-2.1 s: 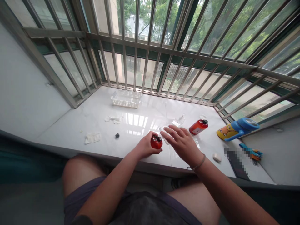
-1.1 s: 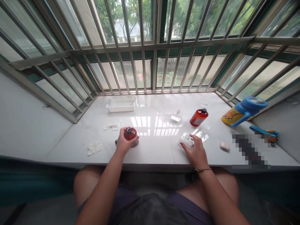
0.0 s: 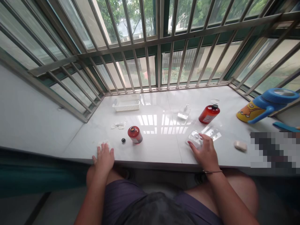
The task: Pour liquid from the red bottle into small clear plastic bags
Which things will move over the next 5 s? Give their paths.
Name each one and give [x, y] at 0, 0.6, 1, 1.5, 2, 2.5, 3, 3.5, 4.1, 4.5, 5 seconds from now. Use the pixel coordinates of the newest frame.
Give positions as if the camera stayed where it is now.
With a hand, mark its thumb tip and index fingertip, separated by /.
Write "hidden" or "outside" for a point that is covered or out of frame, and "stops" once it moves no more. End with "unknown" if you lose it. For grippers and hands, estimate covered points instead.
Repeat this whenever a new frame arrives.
crumpled white tissue: [104, 147] [113, 151] [138, 149] [144, 144] [157, 138] [152, 147] [165, 155] [149, 131] [168, 147] [163, 132] [162, 136]
left hand: [111, 147]/[107, 143] [126, 157]/[119, 151] [153, 161]/[144, 148] [160, 156]/[149, 144] [170, 152]/[161, 140] [161, 159]/[156, 148] [171, 173]/[168, 157] [158, 139]/[152, 132] [171, 160]/[169, 149] [170, 143]/[166, 135] [166, 147]/[164, 137]

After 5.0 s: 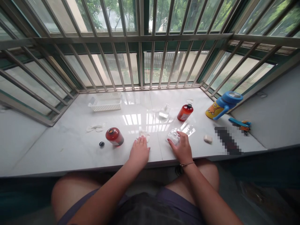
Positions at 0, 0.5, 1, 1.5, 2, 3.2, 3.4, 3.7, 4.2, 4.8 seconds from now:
red bottle: [114, 136] [114, 136] [114, 136] [114, 136] [114, 136] [113, 147] [116, 148] [122, 144] stops
crumpled white tissue: [143, 137] [160, 141] [130, 145] [146, 143] [98, 158] [69, 153] stops
left hand: [147, 147]/[146, 137] [165, 154]/[165, 145] [133, 157]/[134, 147] [152, 157]/[150, 145] [106, 168]/[107, 158] [111, 148]/[112, 134] [122, 153]/[118, 138] [130, 150]/[124, 137] [114, 149]/[112, 136] [100, 128]/[100, 127]

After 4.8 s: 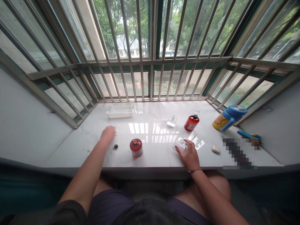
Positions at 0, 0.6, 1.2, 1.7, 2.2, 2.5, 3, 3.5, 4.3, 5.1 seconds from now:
small clear plastic bottle: [181, 144] [181, 144] [179, 148] [179, 148] [176, 147] [173, 149] [173, 151] [173, 152] [172, 151] [171, 145]
white pump top with tube: [114, 131] [119, 130] [176, 138] [178, 144] [178, 145] [177, 147] [179, 152] [180, 153] [178, 150] [174, 141]
left hand: [116, 131]/[116, 131] [123, 131]/[120, 128] [179, 141]/[178, 136] [180, 148]/[180, 140] [181, 155]/[176, 141] [179, 156]/[175, 144] [176, 157]/[173, 145] [179, 158]/[173, 145] [175, 156]/[172, 145] [165, 162]/[163, 149]
right hand: [176, 147]/[184, 139] [177, 147]/[184, 139] [173, 151]/[180, 141] [175, 151]/[180, 141] [179, 154]/[180, 139] [178, 150]/[178, 141] [178, 154]/[181, 144] [182, 157]/[185, 145] [176, 152]/[181, 146] [172, 141]/[177, 138]

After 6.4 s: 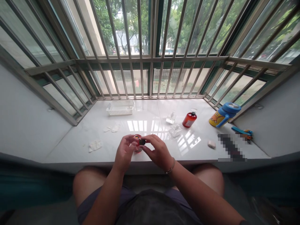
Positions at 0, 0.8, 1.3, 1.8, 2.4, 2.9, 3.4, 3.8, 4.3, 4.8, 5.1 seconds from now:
red bottle: [137, 143] [144, 142] [145, 142] [146, 142] [160, 147] [185, 140] [193, 131] [185, 131] stops
red bottle: [189, 119] [189, 119] [189, 119] [189, 119] [189, 119] [189, 119] [189, 119] [189, 119] [189, 119] [175, 121] [166, 123]
small clear plastic bottle: [170, 121] [170, 121] [170, 121] [170, 121] [170, 121] [170, 121] [170, 121] [169, 120] [141, 132] [136, 136] [136, 136]
black bottle cap: [142, 142] [144, 139] [145, 139] [145, 139] [162, 143] [190, 135] [200, 126] [190, 111] stops
white pump top with tube: [172, 115] [172, 115] [172, 115] [172, 115] [172, 115] [172, 115] [172, 115] [172, 114] [142, 126] [135, 132] [135, 132]
left hand: [135, 142]/[133, 137] [150, 145]/[145, 135] [151, 144]/[146, 135] [151, 145]/[146, 136] [166, 159]/[156, 138] [144, 147]/[143, 146] [142, 148]/[141, 151] [140, 148]/[139, 143] [141, 147]/[134, 138] [139, 147]/[137, 139] [139, 147]/[137, 140]
right hand: [142, 145]/[140, 138] [146, 144]/[148, 143] [149, 142]/[154, 140] [147, 146]/[150, 136] [163, 145]/[161, 140] [189, 136]/[189, 132] [197, 124]/[199, 120] [166, 111]/[169, 108] [148, 122]/[146, 117] unknown

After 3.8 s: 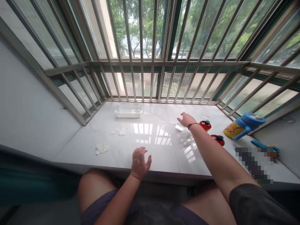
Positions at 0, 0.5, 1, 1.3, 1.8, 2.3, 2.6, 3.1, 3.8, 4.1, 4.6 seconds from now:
red bottle: [217, 141] [217, 141] [217, 141] [217, 141] [217, 141] [217, 141] [217, 141] [203, 134] [200, 126] stops
red bottle: [205, 126] [205, 126] [188, 129] [177, 130] [160, 132] [160, 132] [160, 132] [160, 132] [158, 139] [176, 149] [172, 149]
small clear plastic bottle: [186, 138] [186, 138] [186, 138] [186, 138] [184, 139] [179, 125] stops
small clear plastic bottle: [180, 127] [149, 138] [144, 141] stops
white pump top with tube: [188, 135] [188, 135] [188, 135] [188, 135] [186, 136] [181, 122] stops
white pump top with tube: [183, 121] [151, 131] [143, 137] stops
left hand: [148, 156]/[148, 151] [150, 155]/[143, 145] [147, 155]/[145, 146] [147, 155]/[146, 147] [147, 155]/[146, 148] [147, 155]/[147, 149] [147, 155]/[147, 149] [147, 155]/[147, 150] [147, 155]/[147, 150] [147, 156]/[147, 150] [167, 154]/[167, 142]
right hand: [177, 118]/[180, 115] [157, 128]/[155, 123] unknown

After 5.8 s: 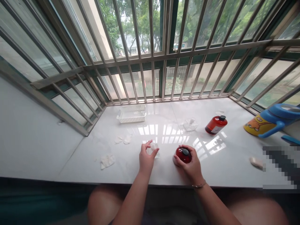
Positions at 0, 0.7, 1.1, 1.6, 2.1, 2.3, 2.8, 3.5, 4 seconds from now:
red bottle: [183, 156] [179, 153] [181, 158] [185, 163] stops
small clear plastic bottle: [154, 152] [154, 153] [155, 156] stops
white pump top with tube: [153, 146] [153, 147] [154, 150] [153, 150] [153, 151] [153, 150] [148, 144] [146, 142] [149, 144]
left hand: [157, 148]/[150, 148] [159, 151]/[153, 147] [159, 153]/[152, 148] [159, 153]/[152, 147] [158, 156]/[154, 149] [155, 155]/[151, 149] [152, 148]/[149, 145] [149, 146]/[148, 144] [152, 148]/[150, 145]
right hand: [176, 155]/[182, 147] [172, 154]/[179, 145] [173, 158]/[181, 148] [178, 164]/[185, 153] [178, 165]/[186, 154] stops

